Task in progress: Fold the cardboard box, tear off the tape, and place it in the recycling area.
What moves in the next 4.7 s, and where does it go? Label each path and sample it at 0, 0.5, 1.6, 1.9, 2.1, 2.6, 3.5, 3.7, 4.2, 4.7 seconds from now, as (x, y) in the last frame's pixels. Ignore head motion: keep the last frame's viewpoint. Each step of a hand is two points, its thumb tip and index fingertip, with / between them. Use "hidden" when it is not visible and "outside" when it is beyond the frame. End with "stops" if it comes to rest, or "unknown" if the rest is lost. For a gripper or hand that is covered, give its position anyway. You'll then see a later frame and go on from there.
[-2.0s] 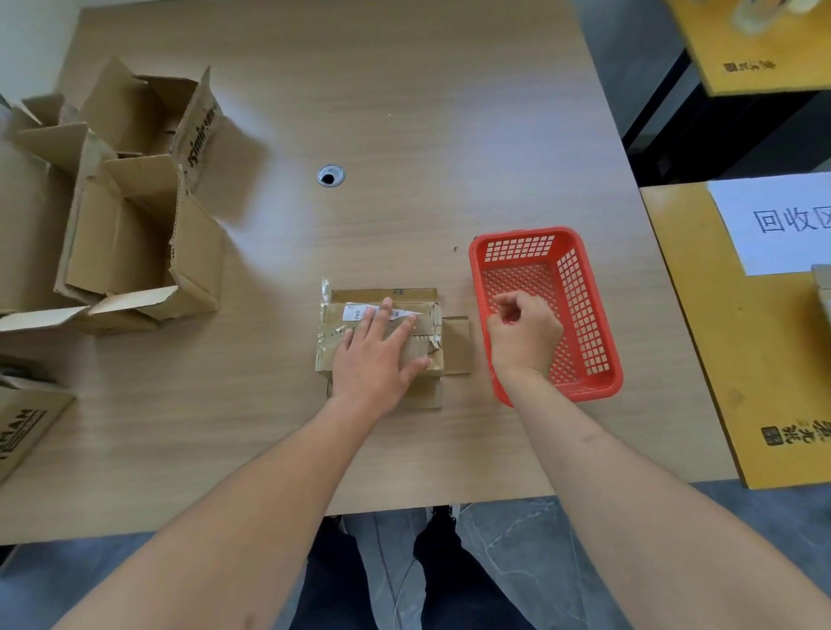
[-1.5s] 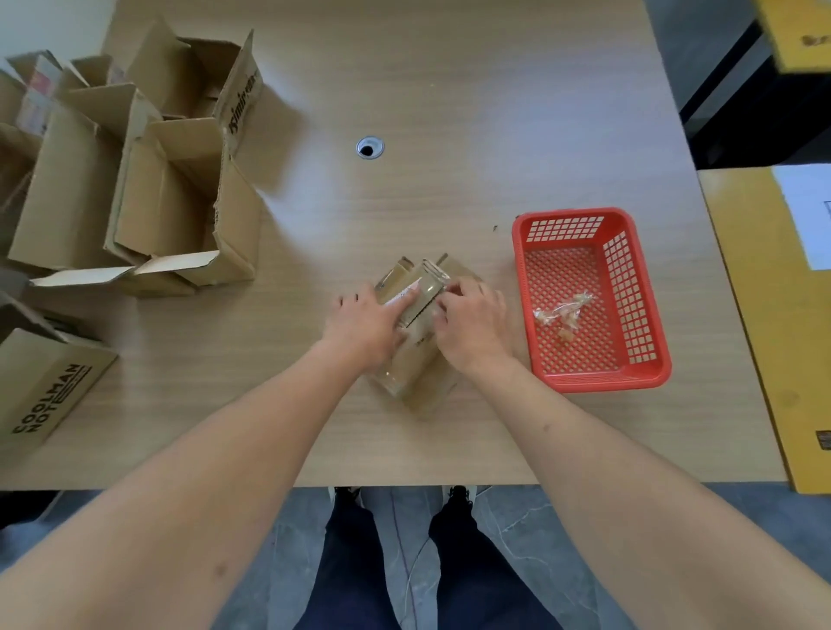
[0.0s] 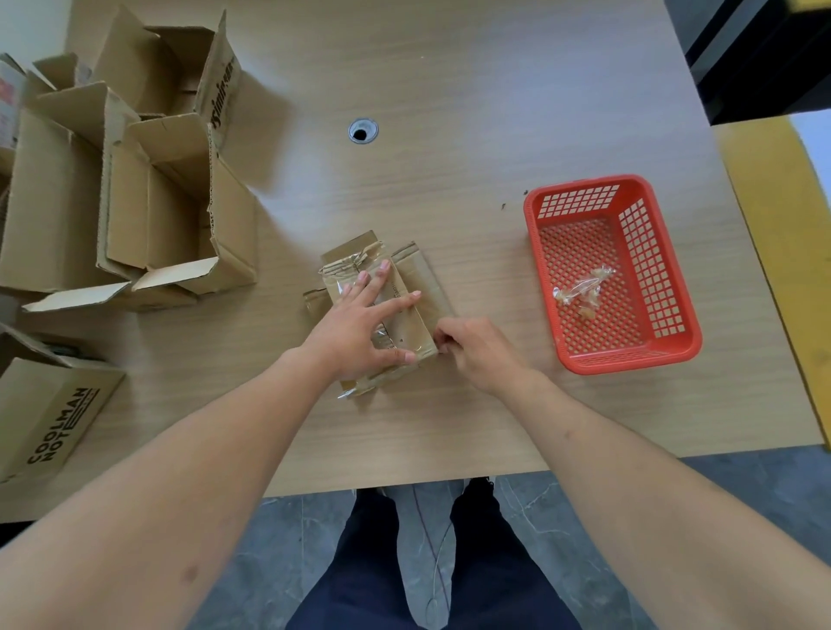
small cardboard box with white label: (378, 316) (379, 318) (378, 327) (378, 323) (372, 325) (371, 331) (364, 329) stops
crumpled strip of clear tape: hidden (449, 337) (430, 341) (430, 341) (424, 338) (416, 350) (415, 340) (417, 345) (413, 344) (408, 340)
left hand: (415, 357)/(417, 291) (426, 344)/(409, 284) (420, 328)/(397, 276) (423, 327)/(398, 276) (424, 328)/(398, 276) (410, 349)/(408, 297) (405, 350)/(410, 311) (407, 352)/(411, 313) stops
right hand: (452, 350)/(442, 352) (458, 331)/(457, 330) (443, 329)/(440, 330) (444, 340)/(440, 343) (430, 330)/(424, 318) (422, 355)/(422, 337) (431, 334)/(428, 331) (423, 357)/(429, 338) (447, 317)/(448, 322) (430, 337)/(422, 320)

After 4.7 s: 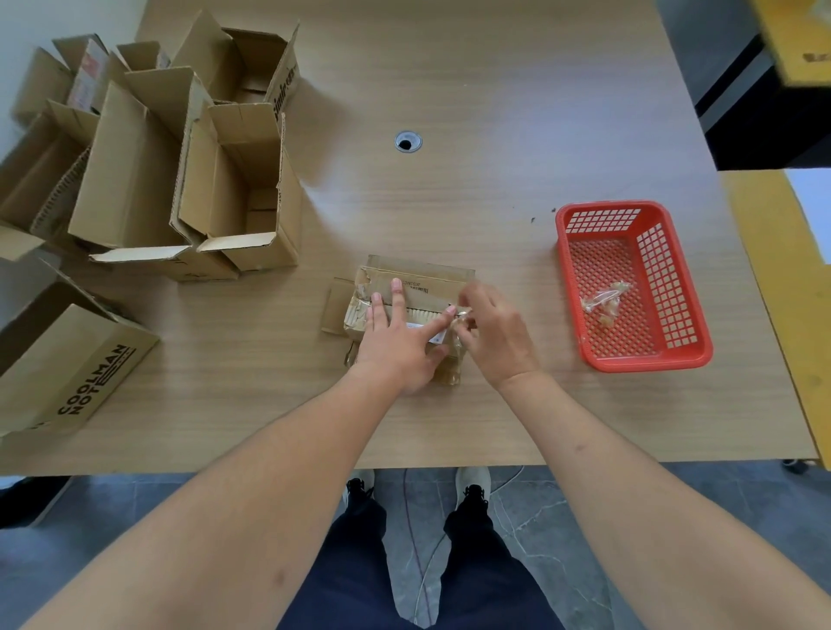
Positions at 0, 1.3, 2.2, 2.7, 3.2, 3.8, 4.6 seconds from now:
small cardboard box with white label: (406, 316) (409, 314) (456, 299) stops
crumpled strip of clear tape: (461, 314) (462, 309) (592, 300) (586, 304) (624, 304) stops
left hand: (448, 340)/(451, 304) (442, 345)/(451, 302) (491, 318)/(480, 280) (492, 319)/(480, 282) (493, 320)/(480, 282) (492, 319)/(481, 282) (494, 323)/(477, 289)
right hand: (467, 324)/(463, 306) (471, 322)/(465, 304) (611, 285)/(623, 273) (606, 300)/(603, 295) (623, 310)/(629, 309) (557, 285)/(549, 274) (506, 315)/(509, 305)

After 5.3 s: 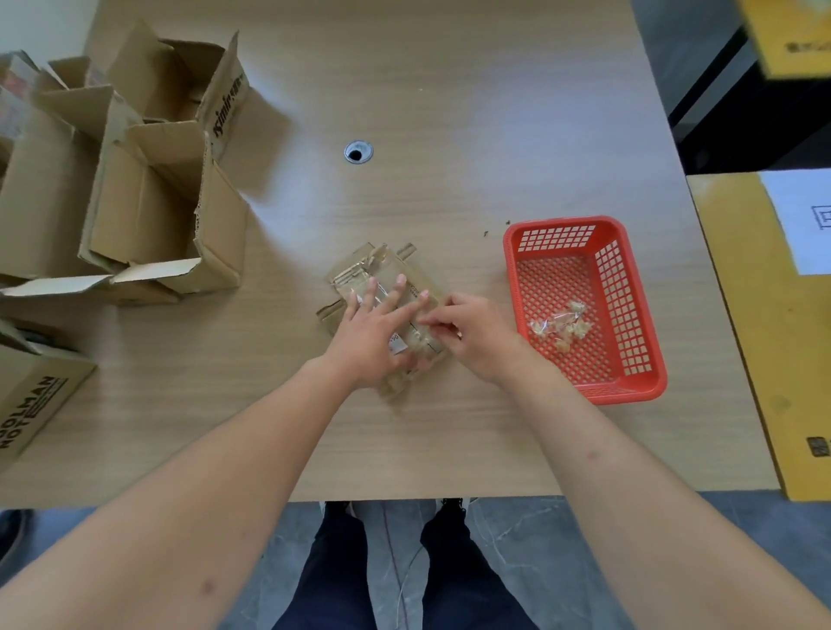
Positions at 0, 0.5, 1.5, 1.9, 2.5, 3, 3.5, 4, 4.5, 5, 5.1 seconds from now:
small cardboard box with white label: (386, 316) (387, 305) (397, 322) (397, 323) (400, 321) (400, 320) (401, 323) (408, 322) (409, 317) stops
small scrap of clear tape: hidden hidden hidden hidden hidden hidden (431, 297) (436, 302) (438, 305) (454, 293) (453, 295)
left hand: (424, 358)/(426, 291) (403, 354)/(342, 305) (363, 349)/(370, 313) (366, 346)/(368, 317) (382, 342)/(369, 327) (382, 345)/(368, 332) (395, 346)/(386, 307) (411, 349)/(406, 303) (431, 342)/(427, 295) stops
right hand: (434, 329)/(421, 317) (399, 337)/(395, 339) (374, 321)/(371, 312) (409, 316)/(400, 311) (388, 320)/(393, 311) (416, 318)/(413, 324) (431, 301)/(427, 296) (431, 303)/(438, 300) (441, 306)/(444, 297) (455, 303)/(463, 296) (442, 316)/(448, 287)

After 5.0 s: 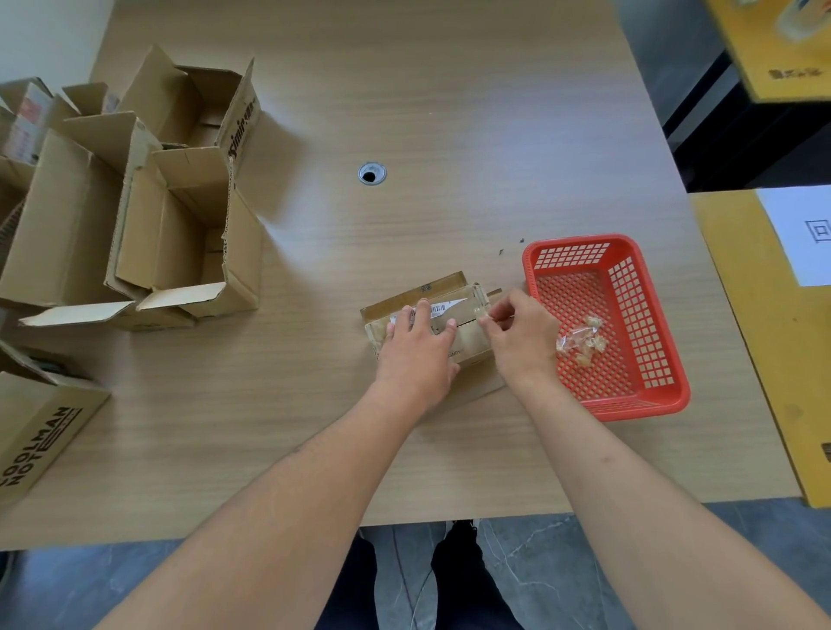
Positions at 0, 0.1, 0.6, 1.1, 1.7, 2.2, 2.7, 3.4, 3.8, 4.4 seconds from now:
small cardboard box with white label: (435, 336) (436, 335) (434, 336) (436, 334) (415, 342) (441, 340) (448, 342) (442, 344) (442, 347) (437, 340)
small scrap of clear tape: (480, 312) (479, 313) (489, 304) (489, 305) (474, 320) (562, 317) hidden hidden hidden hidden
left hand: (457, 361)/(452, 315) (458, 361)/(452, 315) (457, 361)/(451, 315) (456, 358)/(451, 315) (426, 370)/(434, 323) (447, 373)/(457, 329) (430, 385)/(396, 329) (388, 404)/(395, 387) (399, 401)/(415, 355) (368, 374)/(363, 364)
right hand: (480, 321)/(489, 315) (468, 335)/(474, 306) (487, 310)/(497, 306) (489, 308)/(493, 307) (482, 332)/(478, 325) (565, 305)/(574, 311) (529, 316)/(525, 321) (478, 363)/(474, 346) (458, 374)/(477, 289) (495, 296)/(506, 255)

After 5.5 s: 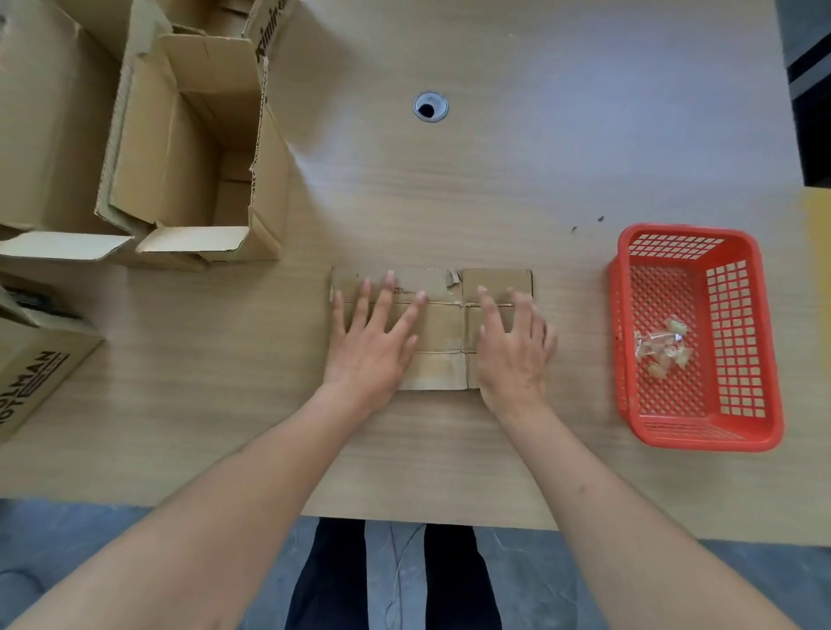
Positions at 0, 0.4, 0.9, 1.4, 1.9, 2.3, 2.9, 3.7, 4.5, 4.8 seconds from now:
small cardboard box with white label: (432, 329) (432, 328) (439, 324) (429, 349) (491, 398) outside outside outside outside outside
left hand: (416, 333)/(415, 287) (388, 339)/(368, 283) (384, 358)/(355, 314) (363, 372)/(329, 304) (355, 393)/(294, 252) (652, 554)/(667, 332) outside outside outside outside
right hand: (482, 333)/(485, 296) (459, 341)/(465, 294) (463, 346)/(512, 298) (482, 372)/(518, 309) (608, 448)/(749, 357) outside outside outside outside outside

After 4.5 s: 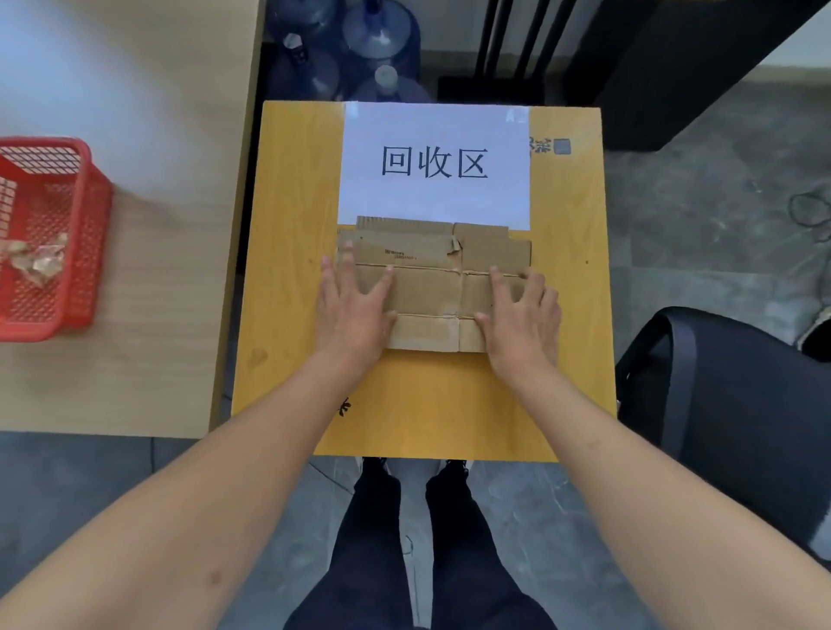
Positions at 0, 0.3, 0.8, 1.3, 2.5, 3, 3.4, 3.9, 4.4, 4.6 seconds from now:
small cardboard box with white label: (435, 290) (430, 299) (428, 308) (411, 336) hidden hidden hidden hidden hidden hidden
left hand: (388, 309)/(389, 264) (405, 321)/(424, 285) (401, 331)/(422, 293) (367, 313)/(367, 271) outside outside outside outside outside outside
right hand: (486, 312)/(500, 267) (467, 325)/(454, 289) (466, 324)/(458, 292) (406, 289)/(420, 251) outside outside outside outside outside outside

